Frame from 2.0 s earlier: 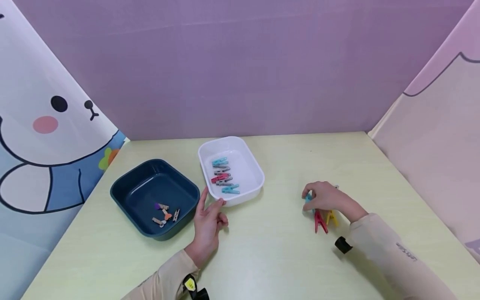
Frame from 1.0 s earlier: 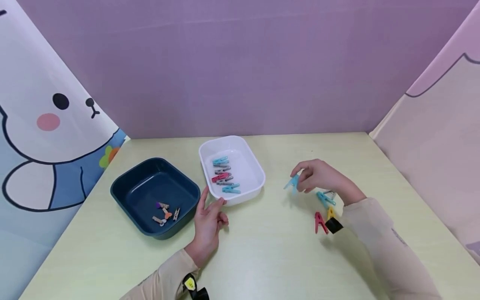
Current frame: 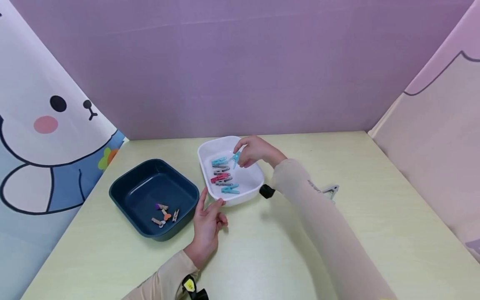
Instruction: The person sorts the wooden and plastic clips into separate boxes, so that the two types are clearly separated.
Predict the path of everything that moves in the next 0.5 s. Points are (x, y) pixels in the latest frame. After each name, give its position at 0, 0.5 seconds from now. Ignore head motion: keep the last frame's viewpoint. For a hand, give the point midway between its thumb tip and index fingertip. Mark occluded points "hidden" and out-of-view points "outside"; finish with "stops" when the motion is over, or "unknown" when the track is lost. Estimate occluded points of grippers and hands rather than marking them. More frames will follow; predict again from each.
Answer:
light blue plastic clip: (235, 159) (220, 168)
right hand: (234, 159) (221, 166)

